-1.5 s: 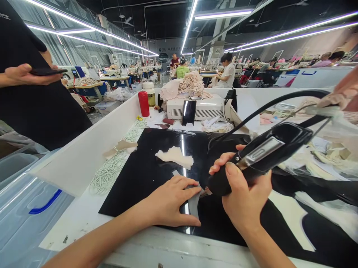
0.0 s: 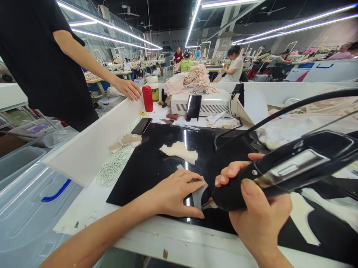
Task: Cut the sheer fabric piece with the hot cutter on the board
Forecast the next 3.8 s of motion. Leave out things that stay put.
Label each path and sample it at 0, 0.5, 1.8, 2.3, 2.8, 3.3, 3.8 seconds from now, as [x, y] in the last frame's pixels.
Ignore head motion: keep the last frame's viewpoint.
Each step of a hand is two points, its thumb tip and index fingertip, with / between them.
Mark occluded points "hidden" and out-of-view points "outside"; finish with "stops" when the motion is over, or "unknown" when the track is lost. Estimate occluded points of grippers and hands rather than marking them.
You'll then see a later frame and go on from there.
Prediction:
black handheld hot cutter: [285, 168] [296, 167] [290, 159] [297, 164] [291, 171] [314, 163] [319, 160]
sheer fabric piece: [197, 194] [202, 191] [204, 197] [206, 195] [207, 194] [208, 195] [209, 197]
left hand: [205, 222]/[209, 186] [200, 211]/[205, 188] [201, 206]/[206, 204] [202, 223]/[209, 207] [203, 223]/[210, 208] [205, 223]/[204, 210] [208, 225]/[212, 206]
right hand: [238, 172]/[249, 159] [244, 168]/[261, 158] [241, 164]/[258, 154] [241, 168]/[256, 157] [240, 175]/[251, 162] [253, 164]/[274, 154] [258, 159]/[281, 152]

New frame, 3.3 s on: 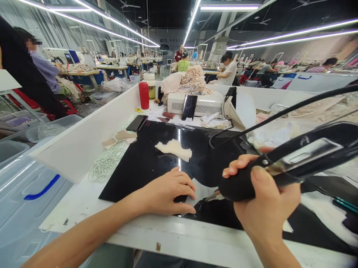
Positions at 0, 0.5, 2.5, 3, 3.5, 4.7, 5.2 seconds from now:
black handheld hot cutter: [294, 160] [297, 157] hidden hidden hidden hidden [335, 143]
sheer fabric piece: [200, 191] [201, 193] hidden hidden [185, 178] [176, 151] [172, 148]
left hand: [197, 217]/[195, 205] [199, 219]/[203, 202] unknown

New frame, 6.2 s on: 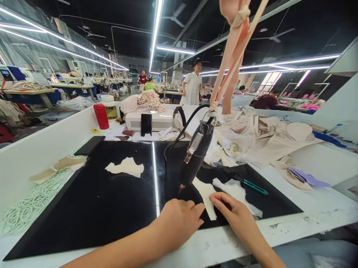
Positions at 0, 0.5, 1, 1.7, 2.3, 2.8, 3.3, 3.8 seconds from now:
sheer fabric piece: [205, 194] [212, 187] [226, 192] [179, 218] [160, 213] [155, 214] [153, 210] [153, 207]
left hand: [200, 224]/[196, 216] [211, 226]/[203, 204] [205, 215]/[204, 204] [180, 207]/[177, 207] [157, 201]/[152, 202] [155, 200]/[148, 200] [153, 198]/[152, 199] [150, 191]/[151, 191]
right hand: [211, 196]/[209, 202] [222, 182]/[218, 187] [254, 193]/[241, 193] unknown

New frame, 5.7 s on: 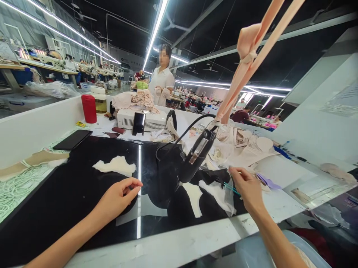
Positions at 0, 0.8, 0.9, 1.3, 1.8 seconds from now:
right hand: [223, 170]/[225, 172] [224, 172]/[221, 175] [225, 172]/[221, 174] [228, 185]/[224, 172] [232, 196]/[224, 167]

